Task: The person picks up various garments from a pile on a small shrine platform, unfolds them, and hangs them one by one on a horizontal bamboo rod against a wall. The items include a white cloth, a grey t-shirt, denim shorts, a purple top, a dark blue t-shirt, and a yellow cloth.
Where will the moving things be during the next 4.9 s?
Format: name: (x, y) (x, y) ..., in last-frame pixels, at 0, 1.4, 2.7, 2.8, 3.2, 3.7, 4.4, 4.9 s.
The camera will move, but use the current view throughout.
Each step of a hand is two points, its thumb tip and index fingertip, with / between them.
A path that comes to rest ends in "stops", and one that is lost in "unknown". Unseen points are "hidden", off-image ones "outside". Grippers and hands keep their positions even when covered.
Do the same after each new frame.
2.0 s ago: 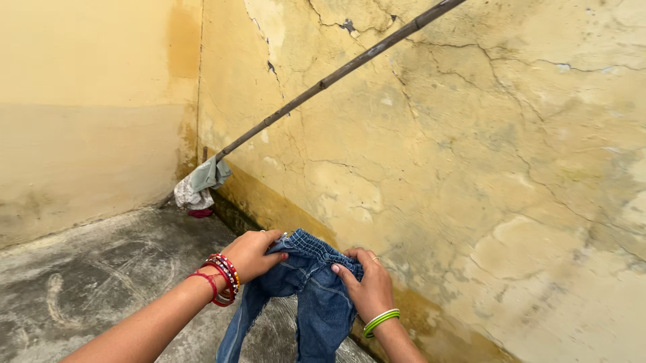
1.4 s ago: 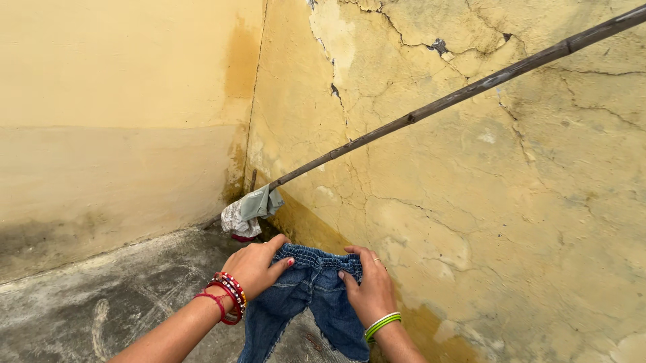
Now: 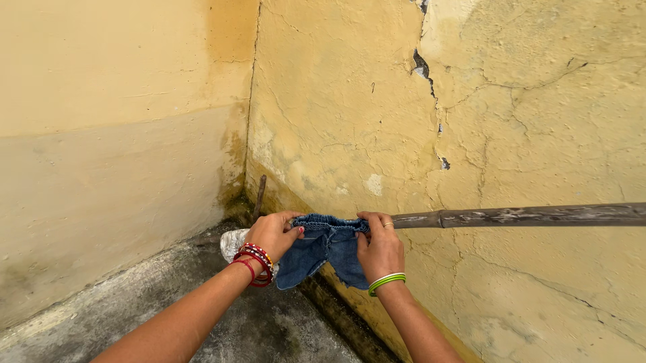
left hand: (301, 230)/(299, 215) (303, 264)/(318, 247) (431, 294)/(442, 282) (459, 330)/(472, 319) outside outside unknown
right hand: (359, 234)/(361, 216) (342, 268)/(348, 251) (447, 347)/(463, 323) outside outside unknown

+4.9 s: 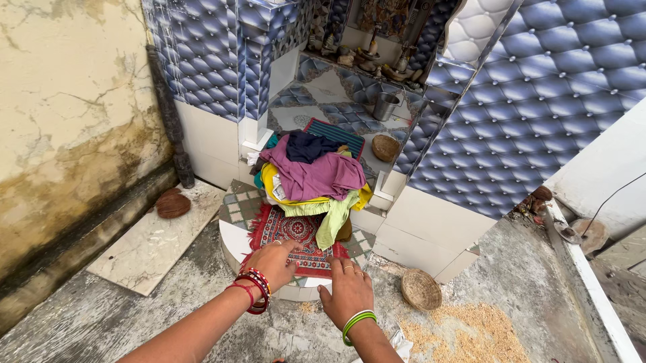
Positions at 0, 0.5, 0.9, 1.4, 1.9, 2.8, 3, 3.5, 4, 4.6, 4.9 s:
purple drawstring garment: (315, 174) (315, 174) (315, 174) (315, 174) (326, 201) (350, 171) (354, 156) (330, 163) (253, 187) (185, 215) (125, 288)
left hand: (296, 263)/(299, 248) (345, 222)/(345, 212) (355, 204)/(353, 196) (349, 201)/(341, 194) (342, 207)/(336, 199) (351, 178)/(343, 168) (353, 157)/(342, 145) (334, 102)/(320, 99) (231, 94)/(238, 84) (53, 152)/(61, 145) (59, 163)/(62, 160)
right hand: (321, 289)/(330, 258) (370, 232)/(374, 212) (372, 214)/(374, 198) (360, 215)/(362, 204) (354, 217)/(368, 206) (371, 146)/(374, 147) (369, 109)/(372, 113) (339, 65)/(331, 72) (293, 168)/(275, 141) (184, 130)/(185, 113) (118, 196)/(143, 160)

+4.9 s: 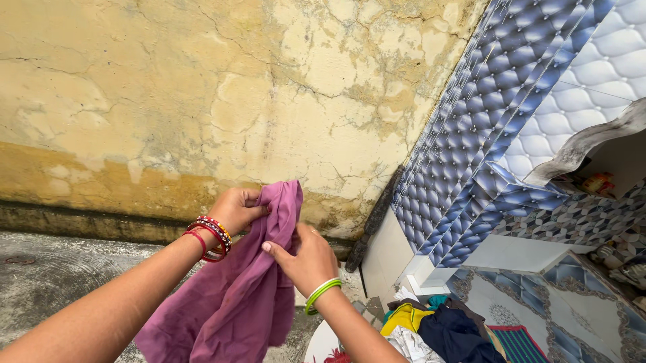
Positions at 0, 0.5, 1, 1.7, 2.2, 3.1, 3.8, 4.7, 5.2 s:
purple drawstring garment: (237, 287) (231, 292) (263, 286) (215, 313) (217, 306) (249, 285) (228, 294) outside outside
left hand: (269, 210)/(272, 208) (244, 197)/(238, 193) (217, 260)/(212, 261) (252, 244)/(240, 231) (189, 228)/(189, 223) (228, 263)/(218, 254) (33, 289)/(33, 281) outside outside
right hand: (265, 247)/(294, 236) (267, 195)/(267, 195) (309, 190)/(309, 189) (242, 255)/(244, 245) (245, 251)/(250, 236) (273, 214)/(276, 210) (323, 213)/(325, 209) (120, 176)/(127, 180) outside

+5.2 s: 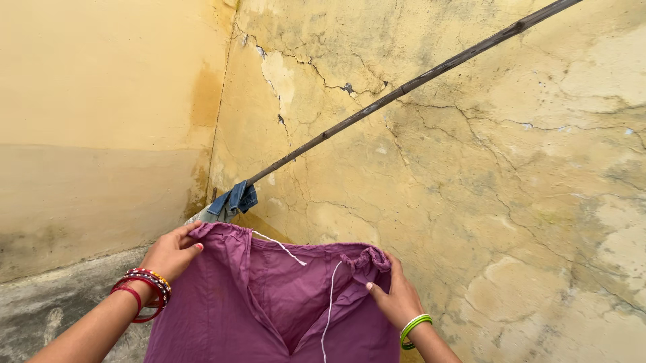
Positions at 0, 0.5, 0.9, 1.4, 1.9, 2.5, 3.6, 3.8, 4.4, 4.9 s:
purple drawstring garment: (278, 308) (274, 232) (284, 192) (297, 162) (304, 157) (304, 162) (292, 186) (293, 186) (297, 186) (300, 224)
left hand: (202, 244)/(201, 219) (220, 218)/(220, 170) (238, 180)/(240, 138) (266, 160)/(268, 122) (277, 154)/(278, 123) (281, 158)/(283, 131) (303, 176)/(314, 171) (306, 185)/(316, 172) (324, 205)/(330, 183) (359, 280)/(374, 269)
right hand: (368, 287)/(389, 253) (340, 228)/(354, 180) (346, 176)/(351, 136) (351, 150)/(358, 116) (350, 143)/(354, 116) (346, 144)/(351, 123) (314, 170)/(323, 168) (318, 170)/(322, 159) (328, 215)/(339, 202) (346, 293)/(367, 282)

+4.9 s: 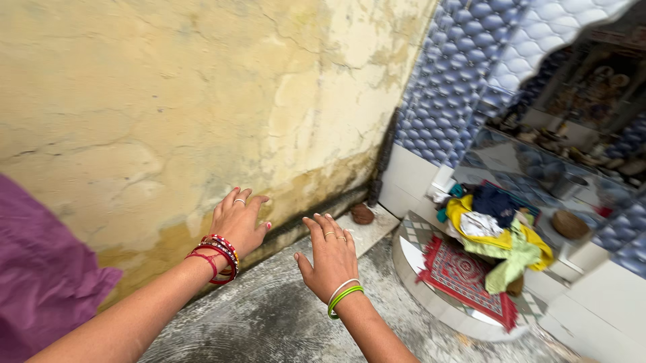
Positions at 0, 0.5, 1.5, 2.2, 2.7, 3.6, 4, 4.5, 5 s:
dark blue t-shirt: (495, 204) (495, 204) (495, 204) (495, 204) (495, 204) (515, 213) (531, 197) (563, 204) (535, 231)
left hand: (267, 226)/(264, 197) (391, 261)/(391, 239) (510, 267)/(507, 251) (527, 242)/(520, 230) (515, 237)/(507, 225) (514, 232)/(505, 222) (540, 204)/(520, 185) (554, 176)/(560, 162) (549, 186)/(556, 169)
right hand: (299, 256)/(308, 219) (409, 291)/(421, 260) (528, 277)/(533, 256) (545, 256)/(547, 242) (519, 252)/(520, 241) (513, 225)/(510, 221) (545, 187)/(534, 179) (568, 171)/(557, 164) (529, 225)/(518, 218)

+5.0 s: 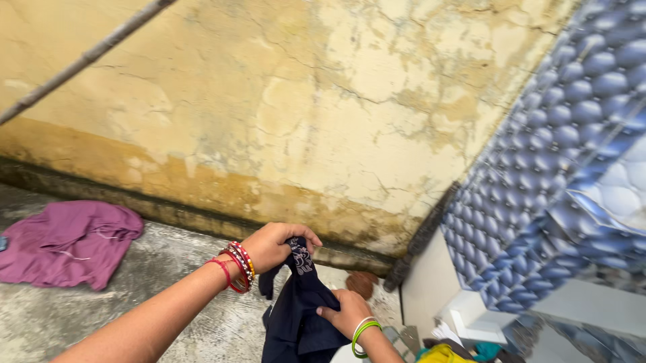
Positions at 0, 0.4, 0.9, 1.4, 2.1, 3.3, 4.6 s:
dark blue t-shirt: (301, 313) (220, 287) (126, 243) (51, 207) outside outside (1, 174)
left hand: (286, 251)/(317, 245) (197, 266)/(211, 215) (132, 199)/(135, 193) (3, 179)/(1, 173) outside outside outside
right hand: (317, 312)/(326, 302) (224, 245)/(228, 239) (141, 218)/(152, 193) (85, 198)/(90, 193) outside outside/(3, 122) (2, 161)/(14, 156)

